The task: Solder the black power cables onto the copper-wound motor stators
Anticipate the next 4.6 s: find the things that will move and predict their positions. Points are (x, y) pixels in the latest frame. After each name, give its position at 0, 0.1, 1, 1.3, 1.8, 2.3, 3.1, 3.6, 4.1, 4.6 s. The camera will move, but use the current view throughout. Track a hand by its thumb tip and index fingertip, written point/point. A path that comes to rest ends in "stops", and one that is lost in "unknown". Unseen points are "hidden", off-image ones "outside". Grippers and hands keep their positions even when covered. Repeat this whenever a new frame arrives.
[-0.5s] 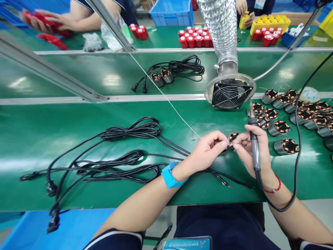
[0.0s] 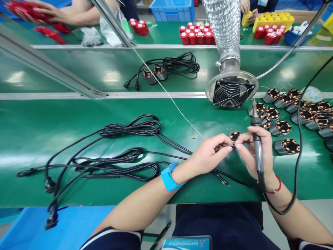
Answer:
soldering iron: (258, 144) (256, 143) (257, 162) (255, 163) (251, 163) (251, 160) (250, 156) (242, 144) (243, 145) (253, 161)
black power cable: (127, 128) (127, 128) (138, 127) (140, 128) (142, 129) (143, 130) (139, 131) (129, 133) (131, 134) (135, 133)
thin silver solder wire: (168, 94) (168, 94) (163, 97) (169, 103) (169, 106) (170, 106) (166, 101) (158, 96) (171, 96) (171, 101)
left hand: (232, 148)/(231, 150) (228, 145)/(226, 149) (216, 134)/(219, 138) (215, 133)/(218, 138) (215, 132)/(217, 137) (215, 132)/(218, 137) (218, 133)/(220, 137) (219, 133)/(221, 136) (223, 138)/(225, 141) (215, 141)/(217, 144)
right hand: (236, 146)/(247, 131) (239, 143)/(248, 127) (242, 157)/(246, 149) (240, 159)/(242, 154) (239, 159)/(239, 154) (240, 159)/(240, 153) (239, 149)/(240, 133) (228, 138)/(231, 124) (226, 139)/(233, 125) (240, 158)/(244, 145)

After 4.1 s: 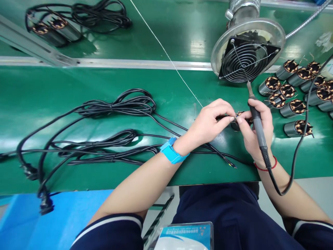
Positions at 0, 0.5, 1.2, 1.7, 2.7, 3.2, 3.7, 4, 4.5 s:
soldering iron: (258, 126) (270, 144) (265, 156) (265, 156) (261, 146) (254, 133) (252, 130) (256, 130) (259, 132)
black power cable: (116, 106) (120, 107) (127, 109) (128, 110) (128, 110) (125, 110) stops
thin silver solder wire: (168, 56) (167, 66) (173, 83) (172, 86) (171, 86) (166, 81) (166, 81) (177, 74) (175, 74)
left hand: (233, 118)/(235, 122) (222, 122)/(224, 125) (221, 122)/(223, 125) (222, 122)/(224, 124) (222, 121)/(224, 123) (223, 119)/(225, 121) (230, 122)/(231, 125) (234, 123)/(236, 127) (232, 123)/(235, 129)
right hand: (237, 119)/(248, 102) (254, 140)/(260, 126) (248, 150)/(252, 146) (249, 150)/(252, 147) (246, 145)/(256, 131) (240, 128)/(240, 109) (237, 127)/(242, 108) (238, 128)/(248, 107) (241, 128)/(249, 108)

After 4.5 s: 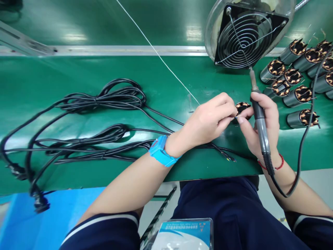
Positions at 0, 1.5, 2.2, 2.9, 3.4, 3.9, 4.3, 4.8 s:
soldering iron: (260, 124) (271, 152) (270, 151) (265, 134) (262, 123) (250, 118) (252, 116) (256, 118)
copper-wound motor stator: (242, 110) (240, 111) (240, 111) (240, 111) (241, 112) (239, 118) (241, 118) (237, 121)
black power cable: (100, 100) (108, 102) (109, 102) (106, 102) (98, 100) (104, 99) (107, 97) (103, 97)
thin silver solder wire: (158, 54) (163, 74) (164, 76) (159, 71) (143, 47) (122, 14) stops
left hand: (230, 114)/(233, 121) (224, 113)/(226, 118) (225, 112)/(226, 118) (225, 110)/(227, 116) (225, 113)/(227, 107) (232, 111)/(227, 113) (232, 115)/(225, 117) (236, 120)/(232, 130)
right hand: (240, 119)/(249, 96) (254, 147)/(256, 135) (253, 145)/(259, 133) (247, 136)/(260, 115) (242, 124)/(244, 101) (233, 125)/(235, 102) (234, 124)/(237, 100) (238, 117)/(243, 100)

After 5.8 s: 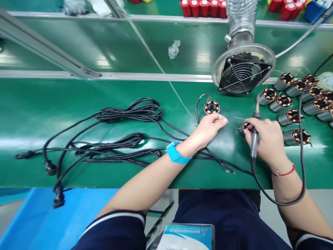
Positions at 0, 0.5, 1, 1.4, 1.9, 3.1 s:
soldering iron: (255, 132) (249, 132) (250, 134) (252, 133) (254, 132) (262, 136)
copper-wound motor stator: (246, 128) (239, 135) (239, 136) (242, 134) (242, 132) (242, 130)
left hand: (229, 121)/(228, 126) (228, 124)/(228, 130) (233, 131)/(228, 135) (234, 132)/(231, 136) (227, 159)/(229, 154) (236, 140)/(232, 142)
right hand: (246, 130)/(245, 122) (236, 143)/(238, 123) (236, 145)/(237, 126) (238, 142)/(240, 122) (242, 142)/(242, 118) (243, 136)/(251, 120)

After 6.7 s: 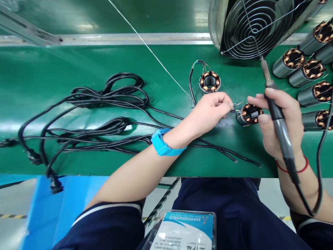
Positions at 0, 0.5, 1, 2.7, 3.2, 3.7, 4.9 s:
soldering iron: (277, 117) (266, 115) (271, 121) hidden (297, 138) (275, 125) (261, 125)
black power cable: (104, 101) (95, 99) (89, 100) (109, 103) (109, 103) (105, 104) (96, 104)
thin silver solder wire: (151, 51) (151, 51) (164, 23) (155, 53) (155, 53) (155, 53) (170, 37)
left hand: (229, 108)/(229, 111) (232, 106)/(232, 111) (237, 114)/(237, 119) (230, 117)/(230, 120) (230, 118)/(230, 119) (233, 115)/(233, 118) (230, 114)/(235, 119)
right hand: (255, 120)/(267, 88) (242, 118)/(255, 91) (244, 116)/(262, 88) unknown

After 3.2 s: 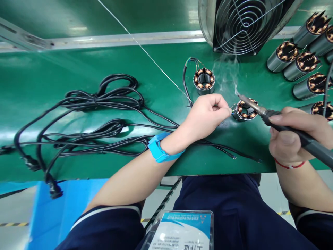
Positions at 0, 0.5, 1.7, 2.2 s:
soldering iron: (291, 130) (269, 118) (256, 119) (258, 115)
black power cable: (100, 103) (96, 104) (86, 105) (94, 104)
thin silver solder wire: (145, 50) (145, 50) (158, 33) (156, 45)
right hand: (277, 134)/(262, 119) (247, 115)/(250, 92) (247, 119)/(242, 96) (243, 113)/(246, 89)

